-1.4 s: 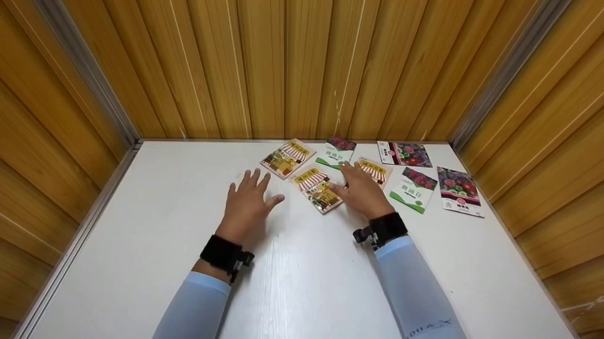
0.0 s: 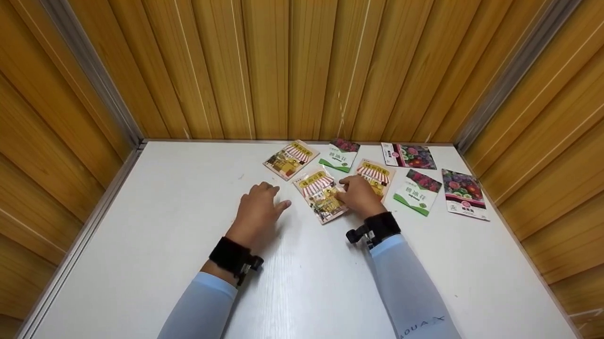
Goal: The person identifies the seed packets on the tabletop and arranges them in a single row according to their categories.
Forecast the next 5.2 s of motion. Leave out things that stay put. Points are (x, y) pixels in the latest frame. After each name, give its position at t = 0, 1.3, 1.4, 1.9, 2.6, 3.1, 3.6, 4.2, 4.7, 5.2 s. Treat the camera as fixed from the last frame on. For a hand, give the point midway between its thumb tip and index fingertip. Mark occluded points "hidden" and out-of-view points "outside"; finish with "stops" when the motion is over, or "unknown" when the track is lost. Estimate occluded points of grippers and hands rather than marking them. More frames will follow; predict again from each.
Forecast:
pink and yellow seed packet with striped awning: (323, 195) (309, 161) (308, 160) (308, 158) (308, 159) (305, 160) (272, 163) (226, 181) (218, 186) (216, 185)
left hand: (289, 199) (296, 183) (296, 183) (295, 182) (294, 183) (291, 182) (260, 180) (213, 191) (205, 193) (230, 204)
right hand: (341, 192) (333, 175) (334, 175) (335, 174) (334, 174) (333, 175) (334, 181) (332, 185) (331, 187) (313, 193)

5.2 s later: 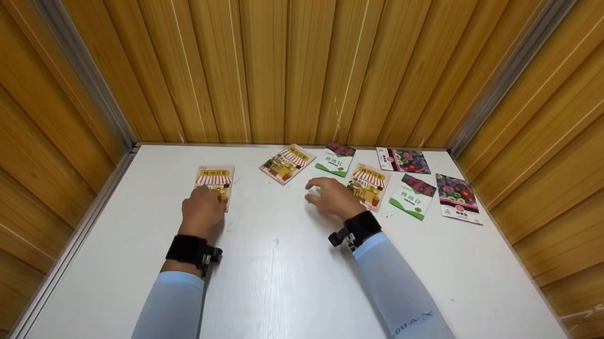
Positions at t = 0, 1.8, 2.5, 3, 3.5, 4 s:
pink and yellow seed packet with striped awning: (213, 188) (155, 182) stops
pink and yellow seed packet with striped awning: (287, 164) (286, 171) (289, 189) (290, 191) (287, 191) (283, 191)
left hand: (226, 208) (177, 190) (277, 198) (290, 222) stops
right hand: (310, 196) (287, 199) (299, 214) (301, 217) stops

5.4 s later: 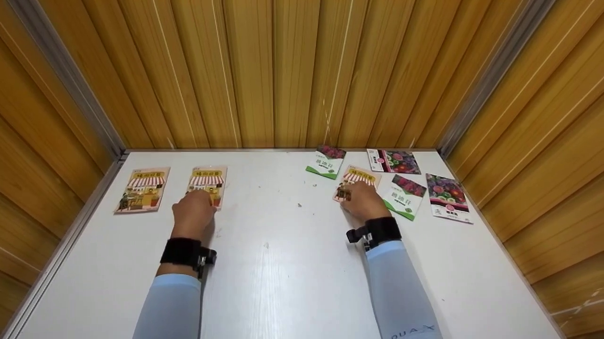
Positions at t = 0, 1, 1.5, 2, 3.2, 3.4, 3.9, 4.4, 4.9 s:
pink and yellow seed packet with striped awning: (206, 187) (183, 187) stops
pink and yellow seed packet with striped awning: (357, 187) (355, 196) (338, 205) (309, 205) (273, 201) (271, 199) (240, 188) (225, 185) (222, 185)
left hand: (218, 212) (197, 209) (204, 201) (259, 210) (275, 225) (276, 228) (255, 216) (244, 216) (246, 209)
right hand: (347, 201) (352, 210) (334, 219) (308, 220) (292, 228) stops

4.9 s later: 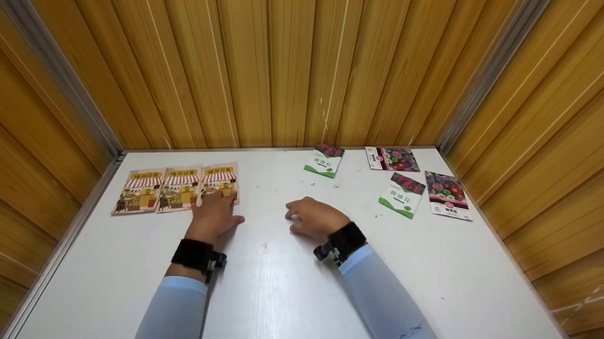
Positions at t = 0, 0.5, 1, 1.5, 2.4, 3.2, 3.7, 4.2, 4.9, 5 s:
dark seed packet with colorful flowers: (393, 158) (393, 158) (393, 158) (393, 158) (378, 161) (337, 196) (288, 197) (275, 190) (265, 184) (263, 183)
left hand: (244, 209) (243, 210) (243, 211) (246, 211) (250, 212) (260, 212) (281, 231) (274, 229) (276, 222) (274, 221)
right hand: (294, 228) (293, 227) (313, 201) (346, 187) (360, 182) (331, 216) (295, 227) (293, 225) (288, 219) (289, 219)

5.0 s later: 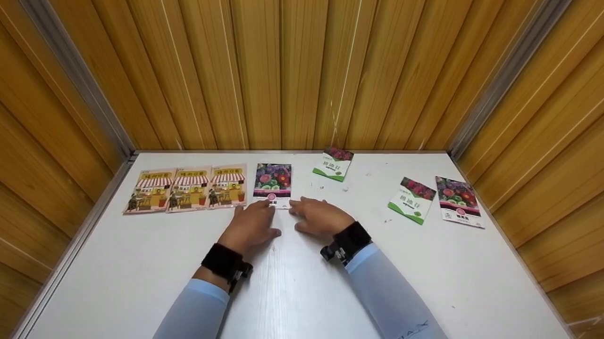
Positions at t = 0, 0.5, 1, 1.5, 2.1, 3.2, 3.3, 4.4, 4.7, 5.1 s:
dark seed packet with colorful flowers: (459, 202) (459, 202) (459, 202) (459, 202) (459, 202) (457, 202) (456, 203) (353, 208) (327, 201) (322, 199)
white and green seed packet: (412, 201) (412, 201) (412, 201) (412, 201) (398, 185) (383, 175) stops
right hand: (297, 222) (301, 223) (312, 214) (376, 196) (395, 210) (422, 206) (422, 210) (343, 223) (319, 226) (330, 221)

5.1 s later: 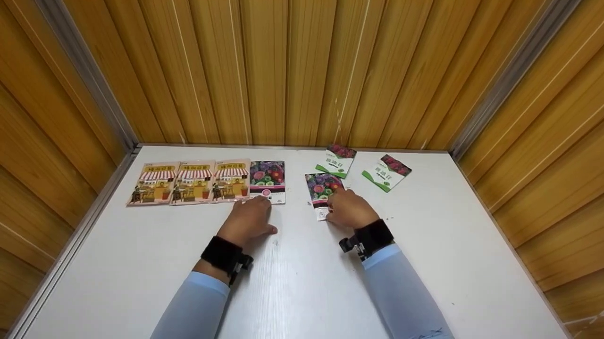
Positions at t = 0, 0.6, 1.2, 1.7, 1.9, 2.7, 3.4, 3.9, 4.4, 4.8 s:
dark seed packet with colorful flowers: (327, 195) (311, 190) (303, 185) stops
right hand: (333, 217) (317, 215) (310, 212) unknown

